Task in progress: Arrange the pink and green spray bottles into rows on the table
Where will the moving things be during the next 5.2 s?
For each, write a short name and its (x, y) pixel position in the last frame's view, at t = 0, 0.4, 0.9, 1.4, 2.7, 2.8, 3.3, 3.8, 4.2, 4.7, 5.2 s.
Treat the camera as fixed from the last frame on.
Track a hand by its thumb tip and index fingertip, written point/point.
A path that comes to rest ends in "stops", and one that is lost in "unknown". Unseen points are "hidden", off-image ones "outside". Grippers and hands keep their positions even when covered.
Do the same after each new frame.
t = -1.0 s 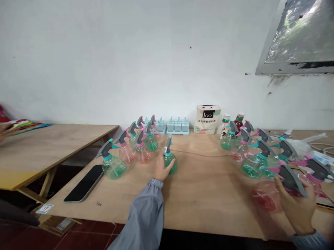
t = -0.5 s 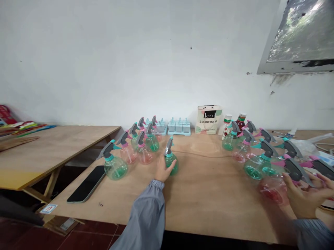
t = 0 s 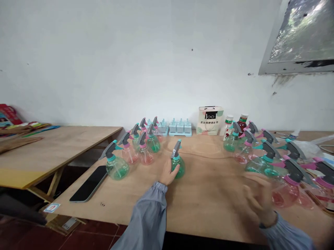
green spray bottle: (177, 164) (187, 167) (193, 167) (193, 167) (200, 160) (205, 158) (208, 154) (213, 139) stops
pink spray bottle: (146, 153) (146, 153) (145, 150) (162, 155) (164, 155) (164, 155) (164, 154) (165, 154) (168, 155) (185, 166) (197, 166)
left hand: (178, 164)/(175, 155) (186, 173)/(183, 156) (154, 152)/(142, 149) (167, 159)/(158, 150) (168, 160)/(160, 150) (168, 159)/(160, 150) (168, 159)/(160, 150) (169, 160)/(161, 150) (173, 162)/(164, 152) (187, 174)/(180, 156) (158, 144)/(147, 136)

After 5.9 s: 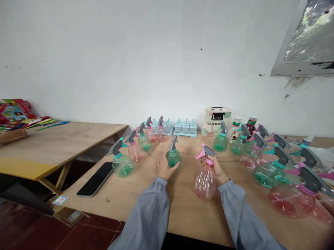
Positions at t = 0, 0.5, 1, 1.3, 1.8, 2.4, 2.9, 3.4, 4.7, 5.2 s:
pink spray bottle: (206, 178) (201, 178) (201, 172) (202, 171) (231, 164) (231, 164) (231, 150) stops
green spray bottle: (174, 156) (175, 156) (175, 155) (175, 156) (176, 157) (176, 156) (177, 157) (188, 163) (208, 180) (209, 178)
pink spray bottle: (161, 132) (161, 132) (161, 132) (161, 132) (161, 132) (161, 132) (161, 132) (161, 132) hidden (176, 157)
left hand: (177, 162)/(168, 151) (179, 163)/(170, 151) (179, 163)/(170, 151) (179, 164)/(170, 151) (179, 164)/(171, 151) (179, 165)/(172, 152) (180, 165)/(172, 152) (194, 173)/(183, 159) unknown
right hand: (205, 155)/(201, 156) (204, 154)/(200, 156) (207, 152)/(202, 153) (210, 150)/(206, 150) (234, 148)/(237, 145) (231, 163)/(238, 157) (229, 153)/(238, 146) (207, 165)/(214, 154) (212, 157)/(202, 152) (209, 152)/(199, 149)

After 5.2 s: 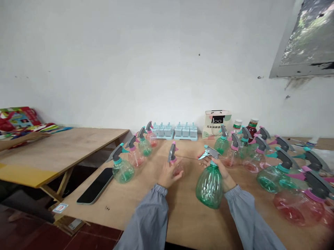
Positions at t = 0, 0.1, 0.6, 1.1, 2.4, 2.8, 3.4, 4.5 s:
green spray bottle: (210, 183) (206, 182) (201, 183) (202, 182) (246, 172) stops
pink spray bottle: (174, 163) (173, 163) (177, 162) (177, 162) (176, 161) (178, 161) (197, 175) hidden
green spray bottle: (123, 169) (123, 169) (123, 169) (123, 169) (123, 169) (123, 169) (123, 169) (163, 169)
left hand: (180, 171)/(180, 158) (180, 171)/(181, 159) (182, 171)/(182, 158) (183, 171)/(183, 159) (182, 171)/(182, 159) (183, 170)/(182, 159) (196, 191)/(199, 184) (167, 167)/(160, 159)
right hand: (210, 156)/(199, 152) (208, 158)/(198, 155) (206, 160)/(200, 160) (206, 161)/(201, 159) (247, 158)/(251, 157) (254, 171)/(268, 161) (194, 163)/(192, 155) unknown

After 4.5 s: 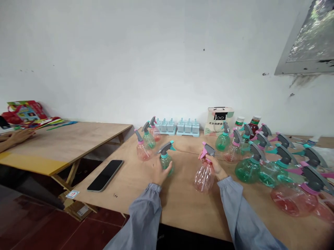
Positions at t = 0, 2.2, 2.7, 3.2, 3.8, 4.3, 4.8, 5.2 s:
green spray bottle: (166, 162) (172, 163) (183, 166) (192, 169) (201, 181) (199, 180) (199, 180) (198, 177)
pink spray bottle: (143, 149) (143, 149) (143, 149) (157, 153) (171, 157) stops
left hand: (170, 161)/(163, 154) (175, 163)/(168, 155) (183, 169)/(180, 159) unknown

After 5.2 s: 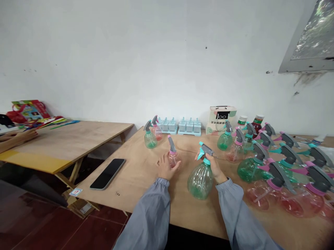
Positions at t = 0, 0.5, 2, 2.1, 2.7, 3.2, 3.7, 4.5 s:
green spray bottle: (201, 176) (210, 160) (210, 138) stops
pink spray bottle: (173, 156) (174, 155) (176, 157) (177, 158) (190, 161) (199, 167) (205, 177) (200, 174)
green spray bottle: (150, 138) (150, 138) (150, 138) (150, 138) (150, 138) (150, 138) (167, 149) (174, 154)
left hand: (178, 161)/(169, 152) (178, 161)/(169, 152) (180, 163)/(172, 152) (180, 163)/(172, 152) (193, 172)/(188, 157) (152, 134)/(140, 131) (171, 150)/(164, 145) (177, 156)/(168, 149)
right hand: (204, 152)/(197, 154) (206, 149)/(212, 145) (205, 143)/(218, 137) (206, 143)/(219, 138) (189, 160)/(195, 146) (194, 155)/(193, 152) (205, 151)/(194, 150) (200, 155)/(197, 155)

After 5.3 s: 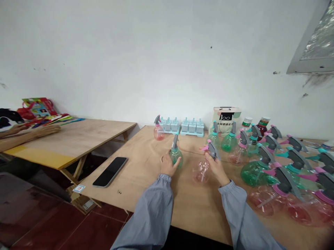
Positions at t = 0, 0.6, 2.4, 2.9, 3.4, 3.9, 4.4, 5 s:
pink spray bottle: (203, 168) (217, 152) (218, 149) stops
green spray bottle: (175, 153) (176, 154) (200, 175) (200, 175) (201, 175) (198, 178) (222, 175) (226, 175)
pink spray bottle: (159, 130) (159, 130) hidden (176, 154) (176, 154) (176, 154) (180, 157) (184, 165)
right hand: (206, 152)/(203, 152) (209, 152)/(222, 147) (198, 154)/(192, 150) (200, 154)/(194, 153) (201, 153)/(194, 153) (200, 156)/(194, 157) (221, 160)/(220, 157) (221, 166)/(227, 162)

